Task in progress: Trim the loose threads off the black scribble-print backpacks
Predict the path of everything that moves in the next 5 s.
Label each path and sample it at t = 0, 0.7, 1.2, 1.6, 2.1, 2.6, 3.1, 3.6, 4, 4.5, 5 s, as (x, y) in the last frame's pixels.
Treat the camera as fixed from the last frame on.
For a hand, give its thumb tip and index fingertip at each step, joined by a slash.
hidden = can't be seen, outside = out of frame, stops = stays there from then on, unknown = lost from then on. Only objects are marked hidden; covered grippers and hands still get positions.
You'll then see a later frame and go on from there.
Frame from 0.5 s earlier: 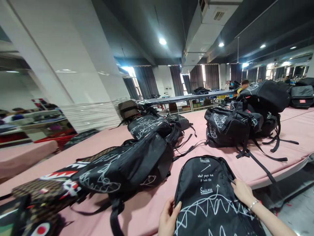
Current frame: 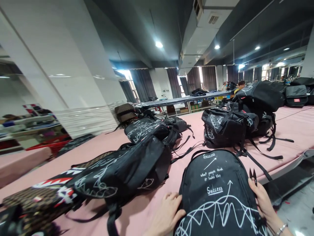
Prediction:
black scribble-print backpack: (218, 203) outside outside (215, 227) (213, 223) (212, 222) (211, 221) (216, 221) (214, 220) (215, 220) (216, 217)
thread snips with red ribbon: (254, 178) (267, 195) (261, 212) outside outside outside outside outside outside outside (275, 235)
left hand: (185, 208)/(184, 203) (159, 232)/(158, 223) unknown
right hand: (248, 181)/(243, 180) (260, 192)/(258, 194) (255, 213)/(250, 214) outside outside outside outside outside outside (280, 235)/(271, 235) outside/(274, 232)

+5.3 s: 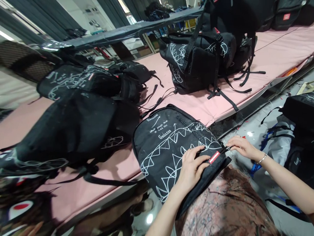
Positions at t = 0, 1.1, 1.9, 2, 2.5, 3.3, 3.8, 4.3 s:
black scribble-print backpack: (177, 156) (175, 156) (172, 156) (171, 156) (171, 158) (169, 159) stops
thread snips with red ribbon: (226, 149) (221, 153) (218, 157) (219, 157) (218, 159) (220, 167) (220, 173) (219, 175)
left hand: (206, 162)/(210, 156) (206, 167)/(209, 168) (206, 167)/(208, 169) (205, 167)/(209, 169) (206, 166)/(208, 169) (207, 167)/(210, 168) (208, 169)/(211, 170) (209, 169)/(213, 171)
right hand: (231, 148)/(227, 147) (225, 153)/(220, 153) (224, 158)/(218, 159) (225, 160)/(218, 158) (224, 160)/(218, 159) (226, 168)/(222, 166) (219, 177)/(220, 173) (217, 176)/(218, 174)

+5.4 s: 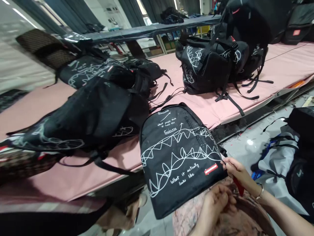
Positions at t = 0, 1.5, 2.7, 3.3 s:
black scribble-print backpack: (181, 159) (180, 156) (177, 155) (169, 165)
thread snips with red ribbon: (223, 163) (227, 158) (214, 162) (211, 142)
left hand: (226, 190)/(228, 194) (215, 175)/(221, 182) (213, 176)/(221, 182) (216, 213)/(221, 194)
right hand: (225, 163)/(222, 162) (226, 161)/(228, 159) (212, 168)/(215, 166) (212, 143)/(211, 140)

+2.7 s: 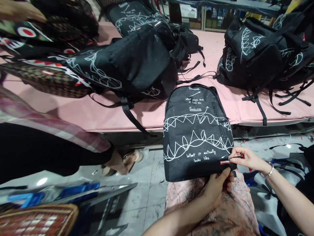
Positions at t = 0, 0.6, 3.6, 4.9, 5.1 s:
black scribble-print backpack: (198, 134) (196, 140) (215, 131) (220, 132) (221, 132)
thread snips with red ribbon: (233, 157) (233, 137) (212, 158) (206, 154) (204, 155)
left hand: (229, 169)/(232, 177) (238, 203)/(243, 188) (184, 160)/(187, 159) (192, 161)/(191, 149) (193, 161)/(192, 150)
right hand: (230, 161)/(232, 160) (236, 139)/(233, 136) (219, 158)/(206, 154) (214, 155)/(208, 151) (212, 155)/(207, 151)

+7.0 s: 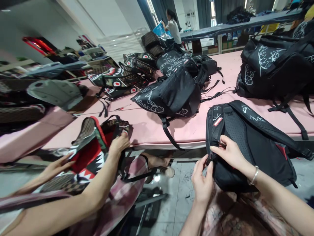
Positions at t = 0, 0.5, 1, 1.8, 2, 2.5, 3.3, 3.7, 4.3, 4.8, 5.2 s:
thread snips with red ribbon: (221, 144) (215, 158) (215, 158) (211, 158) (212, 158) (215, 156) (219, 160) (219, 156) (216, 162) (221, 162) (227, 165)
left hand: (211, 164)/(208, 156) (207, 161)/(208, 159) (207, 161)/(208, 160) (208, 161)/(210, 160) (208, 161)/(211, 160) (207, 161)/(210, 160) (203, 149)/(205, 149) (201, 155)/(197, 149) (205, 160)/(206, 163) (212, 164)/(209, 167) (211, 165)/(211, 165)
right hand: (214, 147)/(216, 145) (221, 159)/(216, 155) (223, 158)/(219, 156) (219, 159)/(213, 155) (218, 159)/(213, 156) (219, 157)/(216, 156) (213, 160)/(214, 162) (212, 159)/(212, 158) (211, 164)/(211, 164) (215, 165)/(215, 162) (229, 166)/(225, 162)

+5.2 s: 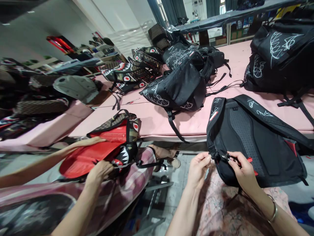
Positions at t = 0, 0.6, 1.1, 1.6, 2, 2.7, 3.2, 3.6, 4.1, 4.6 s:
thread snips with red ribbon: (229, 158) (222, 159) (223, 161) (221, 159) (224, 158) (222, 159) (222, 159) (221, 158) (225, 158) (229, 156)
left hand: (213, 157)/(212, 157) (213, 157)/(213, 159) (211, 152)/(206, 162) (214, 153)/(209, 163) (213, 153)/(208, 162) (213, 153)/(208, 162) (212, 152)/(208, 161) (212, 152)/(209, 161) (212, 153)/(209, 160) (218, 156)/(215, 161)
right hand: (231, 160)/(227, 156) (228, 161)/(223, 160) (231, 164)/(225, 160) (227, 163)/(223, 157) (231, 162)/(226, 157) (228, 162)/(224, 157) (229, 162)/(225, 157) (228, 161)/(224, 156) (232, 160)/(227, 156) (224, 158)/(223, 150)

